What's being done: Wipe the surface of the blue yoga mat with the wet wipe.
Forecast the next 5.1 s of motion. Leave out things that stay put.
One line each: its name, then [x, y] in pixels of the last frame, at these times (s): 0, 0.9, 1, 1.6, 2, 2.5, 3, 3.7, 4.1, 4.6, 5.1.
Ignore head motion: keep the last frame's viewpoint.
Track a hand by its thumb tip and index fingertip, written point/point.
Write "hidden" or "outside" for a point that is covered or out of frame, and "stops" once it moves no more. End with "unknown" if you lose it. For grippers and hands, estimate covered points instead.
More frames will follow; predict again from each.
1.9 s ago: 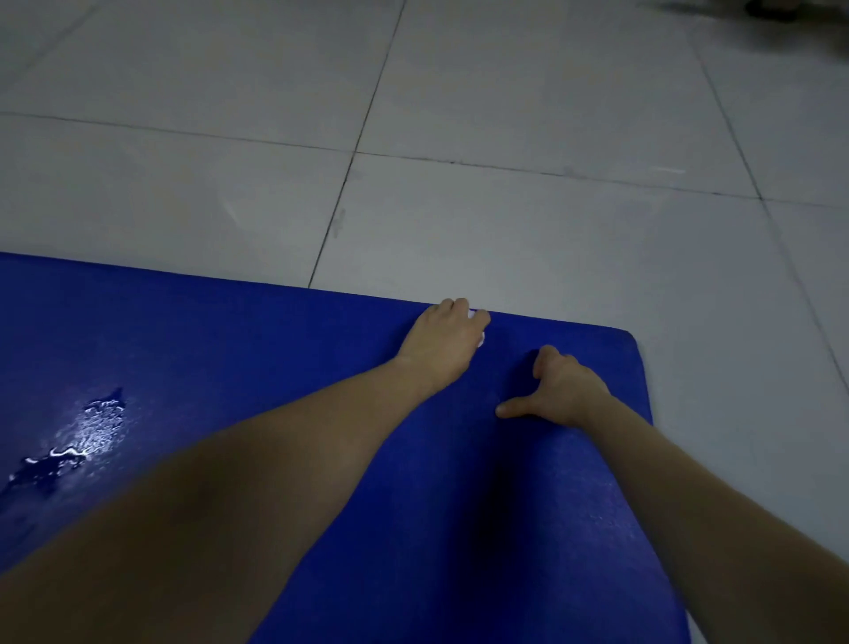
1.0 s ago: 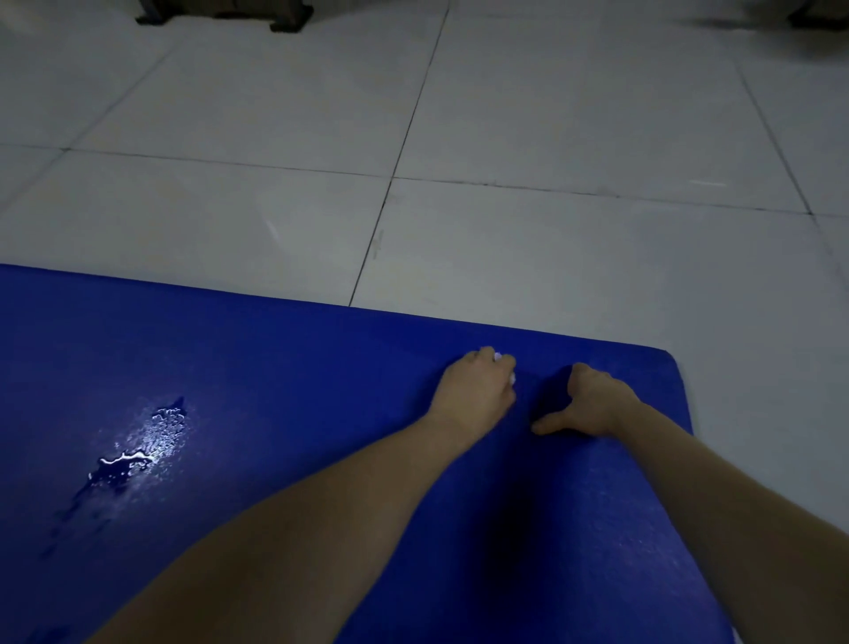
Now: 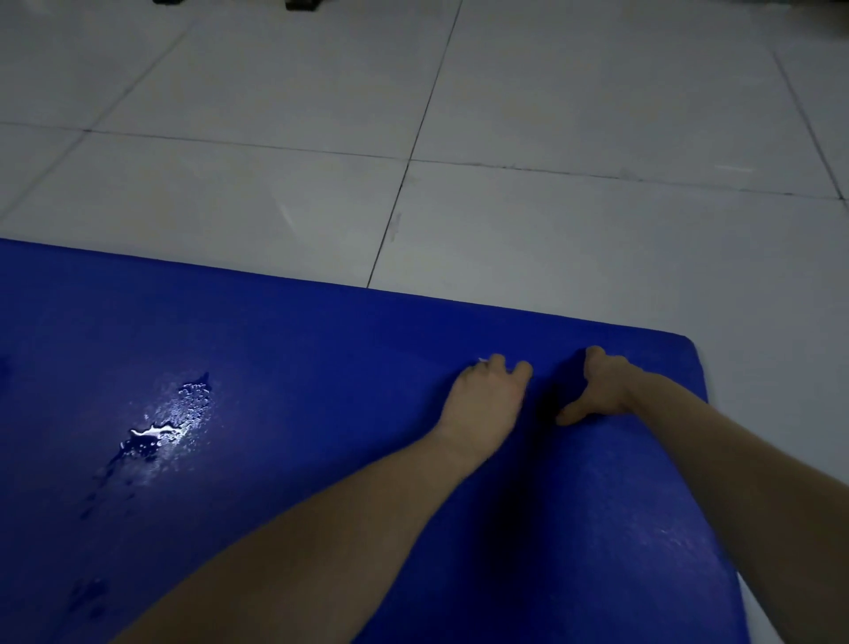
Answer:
crumpled white wet wipe: [483, 361] [525, 406] [518, 424] [413, 402] [533, 448] [353, 415] [402, 448] [480, 502] [482, 526] [356, 489] [513, 570]
left hand: [496, 406]/[504, 393] [533, 422]/[526, 424] [506, 414]/[500, 417] [410, 399]/[406, 406] [538, 477]/[536, 468] [349, 419]/[349, 417] [537, 523]/[536, 519] [475, 514]/[469, 515] [469, 528]/[468, 523] [337, 484]/[338, 482] [506, 612]/[508, 612]
right hand: [554, 422]/[590, 362] [565, 521]/[598, 456] [566, 520]/[597, 459] [564, 522]/[597, 459] [566, 522]/[599, 461] [562, 522]/[598, 455] [564, 522]/[600, 459] [564, 521]/[603, 457] [565, 522]/[605, 460] [548, 514]/[610, 517] outside

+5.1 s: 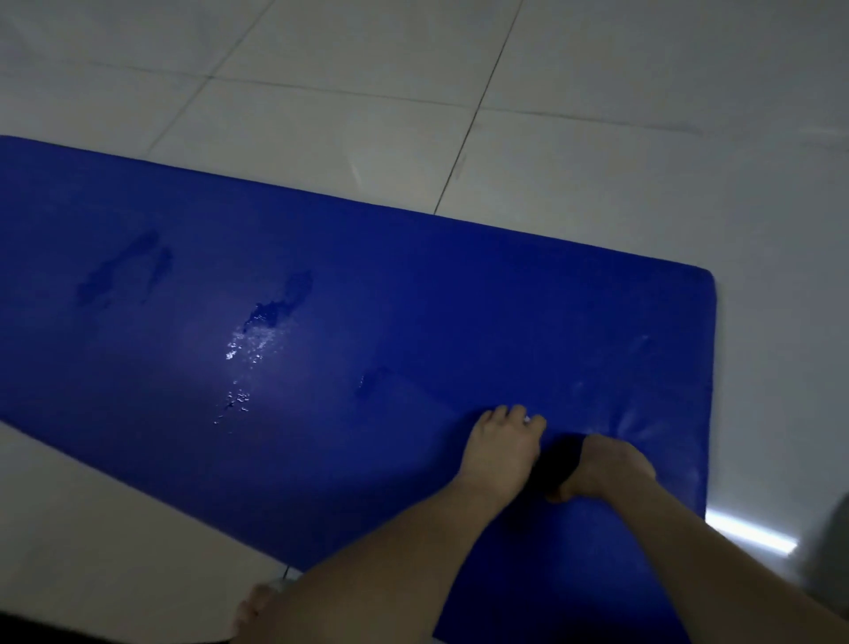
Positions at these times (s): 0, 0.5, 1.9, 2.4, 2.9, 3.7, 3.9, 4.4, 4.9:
crumpled white wet wipe: [528, 420] [386, 371] [477, 451] [527, 482] [349, 418] [415, 463] [347, 428] [342, 442] [337, 456]
left hand: [520, 446]/[521, 445] [378, 366]/[373, 368] [463, 446]/[469, 456] [516, 513]/[526, 505] [340, 423]/[338, 425] [406, 460]/[408, 458] [338, 425]/[337, 423] [529, 563]/[527, 560] [329, 459]/[327, 452]
right hand: [538, 506]/[576, 478] [541, 491]/[588, 455] [547, 521]/[595, 448] [556, 580]/[579, 490] [551, 569]/[579, 492] [552, 573]/[582, 499] stops

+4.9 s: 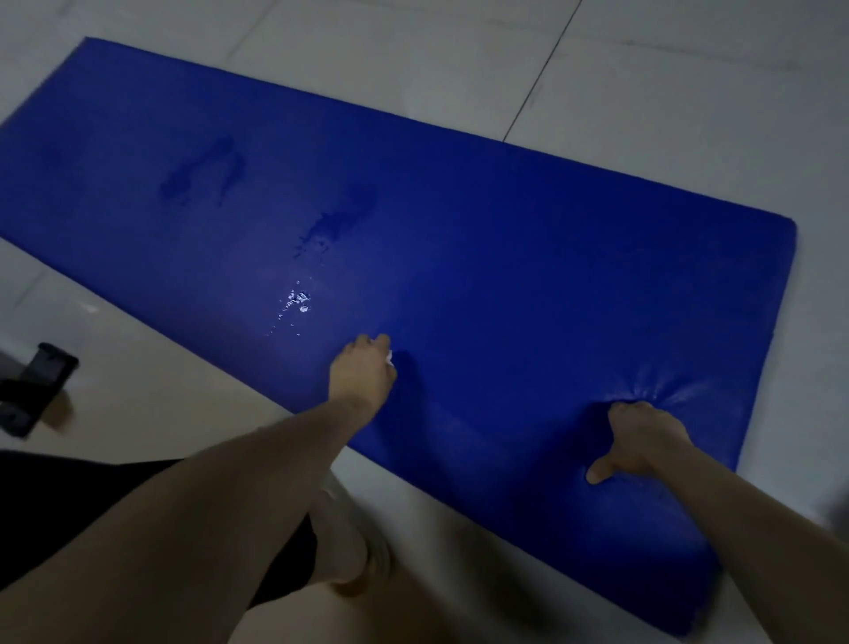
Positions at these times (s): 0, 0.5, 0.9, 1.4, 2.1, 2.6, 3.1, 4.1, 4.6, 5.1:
blue yoga mat: [398, 279] [398, 279] [398, 279] [398, 279] [398, 279] [398, 279] [398, 279] [394, 289] [378, 279] [414, 229]
crumpled white wet wipe: [389, 357] [428, 395] [462, 429] [473, 432] [360, 409] [375, 423] [390, 437] [373, 419] [356, 388] [500, 346]
left hand: [382, 358]/[380, 352] [539, 471]/[531, 468] [457, 431]/[457, 423] [469, 426]/[462, 426] [358, 414]/[355, 415] [527, 527]/[537, 510] [385, 441]/[386, 427] [387, 412]/[352, 438] [360, 383]/[351, 400] [536, 371]/[503, 373]
right hand: [580, 478]/[614, 426] [581, 477]/[615, 428] [582, 481]/[615, 432] [582, 484]/[615, 432] [586, 482]/[618, 434] [585, 483]/[619, 432] [585, 481]/[619, 433] [581, 478]/[622, 411] [448, 523]/[467, 412] [757, 410]/[725, 331]

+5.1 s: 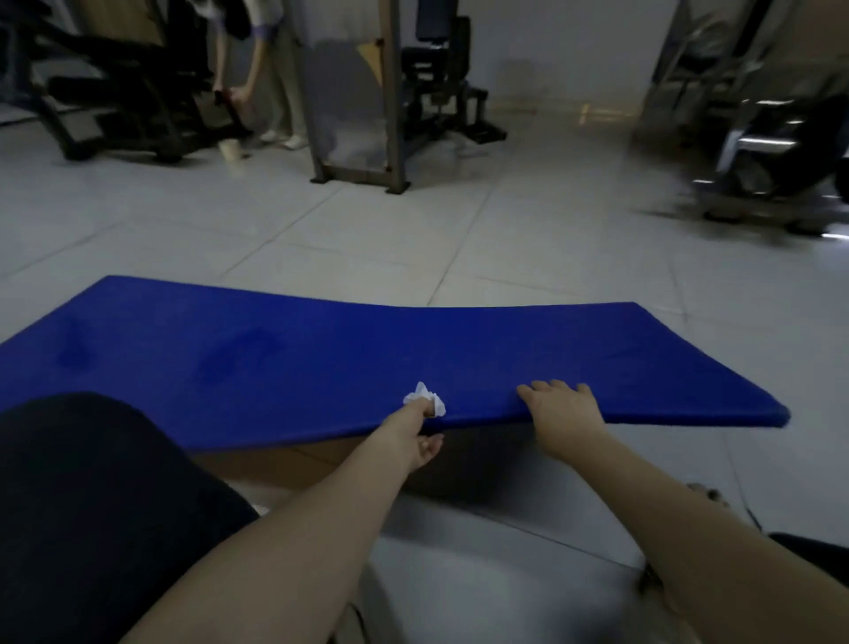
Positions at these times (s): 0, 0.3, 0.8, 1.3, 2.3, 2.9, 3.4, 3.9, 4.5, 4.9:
blue yoga mat: [371, 365] [408, 372] [501, 393] [516, 415] [561, 435] [546, 445] [556, 462] stops
crumpled white wet wipe: [424, 400] [539, 415] [667, 501] [697, 553] hidden hidden outside outside [639, 616] [598, 592]
left hand: [442, 408]/[428, 418] [546, 415]/[551, 429] [696, 511]/[684, 528] [728, 567]/[730, 610] [539, 571]/[531, 563] [482, 526]/[498, 530] [481, 569]/[483, 570] [506, 549]/[490, 512] [506, 549]/[490, 500] [506, 550]/[490, 501]
right hand: [544, 422]/[526, 390] [683, 445]/[661, 407] [723, 561]/[719, 493] [750, 606]/[749, 547] outside unknown

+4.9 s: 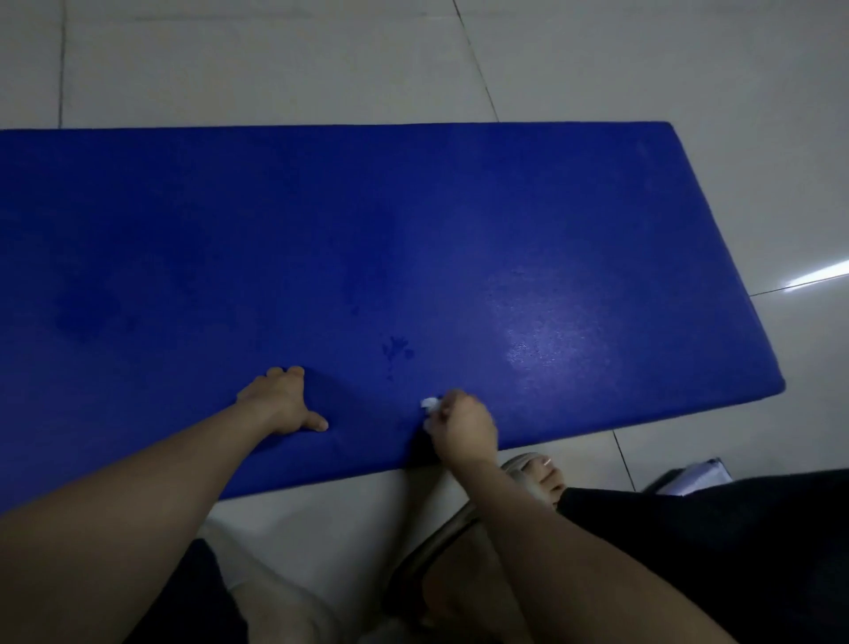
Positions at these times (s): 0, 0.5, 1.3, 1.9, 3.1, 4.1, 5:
crumpled white wet wipe: [431, 408] [491, 383] [535, 372] [381, 373] [512, 339] [528, 321] [461, 298]
left hand: [330, 424]/[296, 375] [331, 422]/[299, 372] [331, 422]/[298, 371] [330, 424]/[297, 376] [333, 423]/[299, 378] [311, 390]/[286, 370] [317, 365]/[288, 263]
right hand: [431, 412]/[443, 411] [491, 382]/[500, 387] [540, 368]/[551, 372] [382, 377]/[392, 370] [509, 338]/[518, 341] [527, 322]/[539, 325] [462, 299]/[469, 300]

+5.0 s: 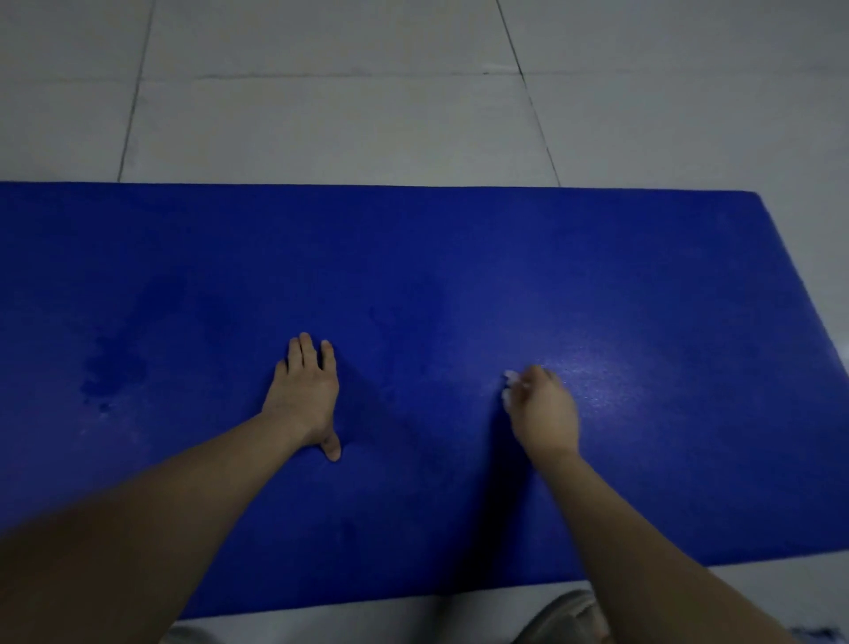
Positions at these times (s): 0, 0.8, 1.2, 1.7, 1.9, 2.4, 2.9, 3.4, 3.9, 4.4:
crumpled white wet wipe: [511, 388] [400, 372] [567, 353] [405, 337] [411, 347] [546, 326] [392, 323] [573, 317] [397, 305] [560, 296]
left hand: [343, 455]/[323, 336] [344, 455]/[323, 336] [343, 455]/[323, 336] [343, 453]/[323, 335] [342, 455]/[322, 336] [343, 455]/[323, 337] [343, 452]/[323, 335] [341, 455]/[322, 335] [340, 374]/[306, 267] [340, 376]/[312, 268]
right hand: [512, 389]/[520, 392] [408, 377]/[413, 372] [580, 362]/[583, 362] [412, 363]/[411, 343] [431, 375]/[423, 353] [549, 347]/[551, 329] [417, 356]/[402, 340] [578, 340]/[581, 334] [418, 345]/[401, 328] [565, 309]/[563, 315]

